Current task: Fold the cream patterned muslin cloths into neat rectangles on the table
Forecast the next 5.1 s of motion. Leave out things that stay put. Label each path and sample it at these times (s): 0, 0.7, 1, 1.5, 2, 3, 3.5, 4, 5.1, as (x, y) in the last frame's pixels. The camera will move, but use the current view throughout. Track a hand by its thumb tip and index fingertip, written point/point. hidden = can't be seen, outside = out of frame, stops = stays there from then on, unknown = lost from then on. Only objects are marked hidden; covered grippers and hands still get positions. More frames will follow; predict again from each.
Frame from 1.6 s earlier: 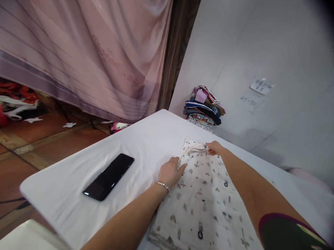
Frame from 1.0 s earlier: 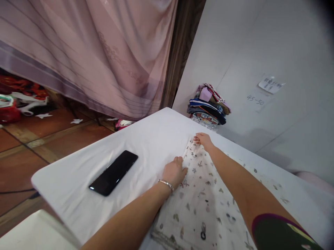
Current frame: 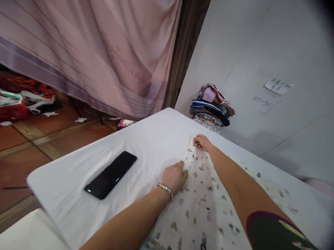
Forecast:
cream patterned muslin cloth: (228, 194) (228, 195) (231, 197) (236, 210) (232, 208) (233, 206) (209, 193) (236, 204) (249, 207)
left hand: (186, 171)/(184, 167) (184, 172)/(182, 168) (184, 172)/(182, 168) (184, 169)/(181, 166) (188, 168)/(182, 165) (199, 238)/(217, 221) unknown
right hand: (195, 137)/(195, 138) (196, 138)/(199, 135) (191, 150)/(192, 145) (217, 208)/(218, 188) outside/(285, 248) (296, 202)/(294, 199) (285, 184)/(283, 185) (253, 171)/(252, 163) (222, 182)/(219, 170)

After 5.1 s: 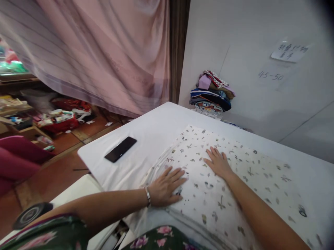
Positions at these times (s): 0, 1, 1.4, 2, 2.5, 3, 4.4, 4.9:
cream patterned muslin cloth: (222, 174) (218, 195) (211, 196) (209, 193) (207, 188) (205, 181) (204, 187) (205, 187)
left hand: (180, 200)/(188, 180) (147, 184)/(146, 184) (144, 183)/(145, 185) (146, 185)/(146, 186) (146, 186)/(144, 187) (144, 185)/(144, 186) (143, 185)/(146, 183) (145, 188)/(148, 186)
right hand: (205, 157)/(207, 149) (194, 197)/(192, 190) (149, 189)/(151, 183) (156, 183)/(157, 188) (150, 191)/(151, 198) (152, 188)/(150, 190) unknown

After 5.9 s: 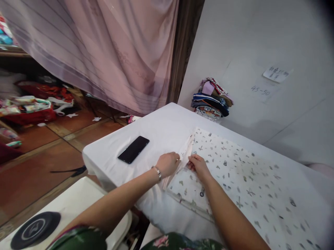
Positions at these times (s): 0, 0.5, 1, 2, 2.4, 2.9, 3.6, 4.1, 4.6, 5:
cream patterned muslin cloth: (230, 178) (227, 175) (226, 174) (226, 174) (225, 173) stops
left hand: (180, 161)/(179, 162) (186, 150)/(185, 148) (183, 147)/(183, 146) (184, 146)/(183, 147) (187, 145)/(184, 148) (186, 149)/(186, 148) stops
right hand: (188, 157)/(190, 161) (189, 157)/(190, 161) (188, 157)/(186, 157) (190, 149)/(195, 143) (190, 149)/(195, 144) (198, 141)/(201, 138) (193, 139)/(194, 141) (192, 139)/(194, 141) (192, 137)/(192, 138) (192, 137)/(191, 138)

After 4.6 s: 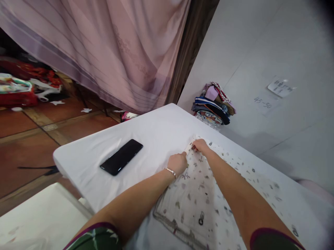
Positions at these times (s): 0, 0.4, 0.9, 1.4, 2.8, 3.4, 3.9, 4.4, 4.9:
cream patterned muslin cloth: (228, 190) (227, 190) (228, 190) (228, 191) (227, 192) (227, 192) (227, 192) (224, 188) (223, 183)
right hand: (192, 145)/(191, 147) (192, 145)/(191, 146) (191, 145)/(190, 146) (186, 144)/(190, 148) (191, 151)/(191, 152) (189, 152)/(190, 153) (189, 149)/(189, 151) (198, 140)/(196, 132) (198, 139)/(195, 136)

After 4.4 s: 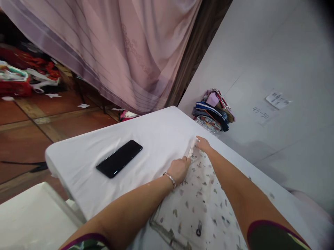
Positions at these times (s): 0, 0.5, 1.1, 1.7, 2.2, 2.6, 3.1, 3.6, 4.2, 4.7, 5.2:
cream patterned muslin cloth: (223, 197) (222, 191) (220, 190) (220, 187) (219, 187) (217, 189) (218, 192) (220, 199) (217, 199) (215, 190) (205, 189)
left hand: (185, 166)/(188, 164) (183, 167)/(188, 165) (183, 167)/(187, 166) (182, 163)/(182, 161) (182, 163)/(183, 160) (182, 163)/(182, 161) (182, 162)/(182, 160) (184, 159)/(183, 156) (185, 160)/(183, 157) (182, 158)/(180, 156) unknown
right hand: (198, 145)/(196, 137) (198, 144)/(195, 141) (196, 144)/(193, 140) (198, 138)/(197, 136) (196, 139)/(196, 135) (192, 142)/(191, 138) (190, 148)/(192, 143) (218, 163)/(219, 157) (244, 188)/(247, 184) (238, 172)/(240, 169) (253, 179)/(255, 177)

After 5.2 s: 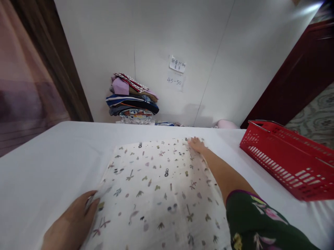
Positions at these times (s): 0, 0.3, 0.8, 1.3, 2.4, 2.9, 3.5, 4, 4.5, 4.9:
cream patterned muslin cloth: (163, 186) (164, 191) (168, 196) (168, 196) (171, 199) (180, 204) (182, 210) (195, 211) (180, 228) (172, 241)
right hand: (189, 143)/(192, 140) (208, 160)/(212, 154) (221, 180)/(222, 171) (211, 177)/(212, 165) (263, 198)/(255, 190) (282, 236)/(272, 220) (281, 236)/(270, 223) unknown

